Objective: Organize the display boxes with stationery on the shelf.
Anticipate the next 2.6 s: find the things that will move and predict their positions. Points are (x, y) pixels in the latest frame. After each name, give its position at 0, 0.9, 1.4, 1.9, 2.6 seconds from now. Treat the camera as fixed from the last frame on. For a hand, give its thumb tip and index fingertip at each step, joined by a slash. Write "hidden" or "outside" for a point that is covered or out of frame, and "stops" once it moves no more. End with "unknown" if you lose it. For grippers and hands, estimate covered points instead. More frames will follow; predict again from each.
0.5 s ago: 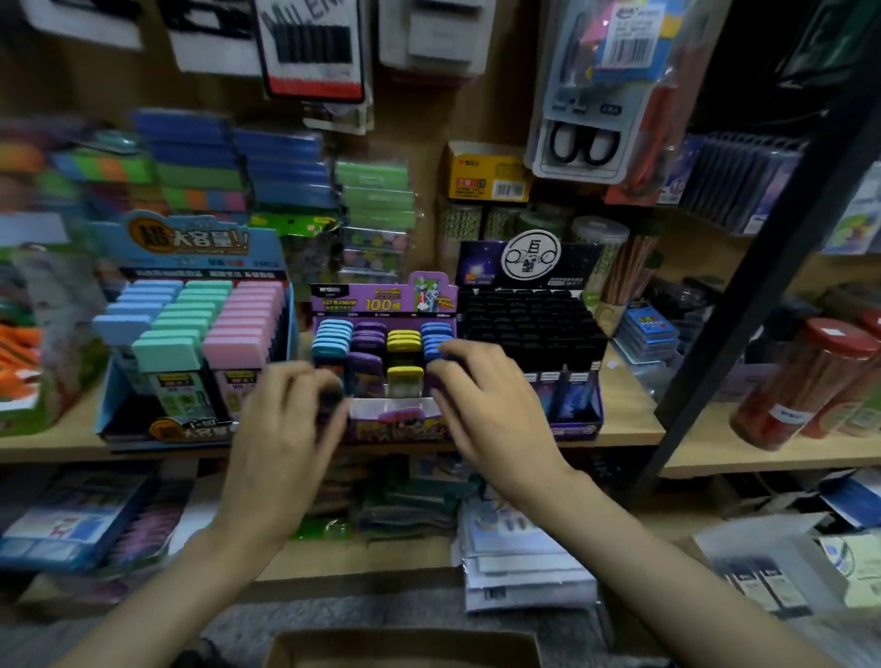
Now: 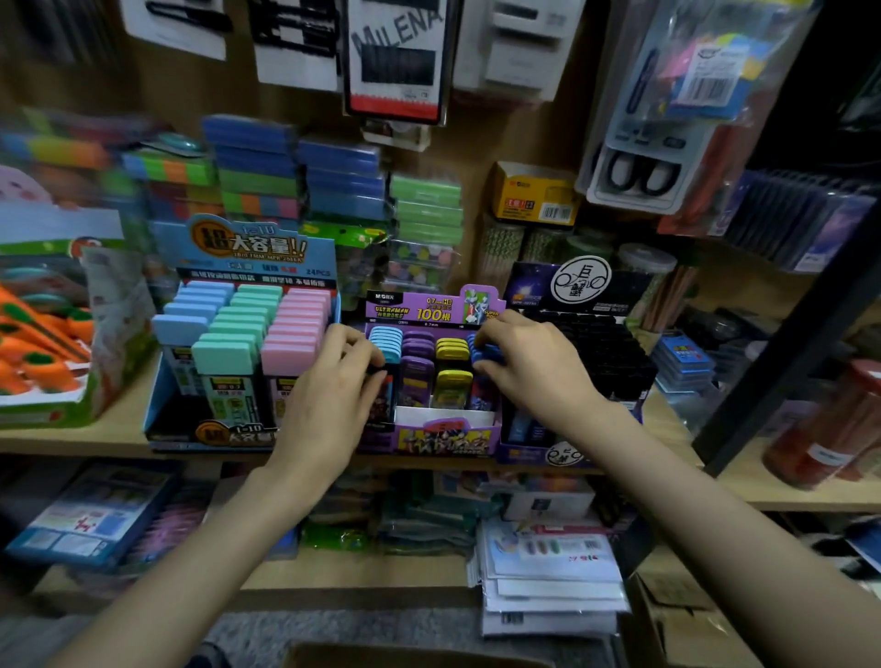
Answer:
blue display box of pastel lead cases: (245, 344) (245, 344) (245, 344) (246, 347) (285, 353)
left hand: (381, 374)/(376, 363) (401, 367)/(390, 343) (408, 369)/(395, 350) (222, 416)/(143, 365) (249, 422)/(204, 359)
right hand: (473, 357)/(480, 337) (454, 355)/(446, 330) (452, 354)/(455, 330) (285, 456)/(294, 452) (349, 445)/(354, 413)

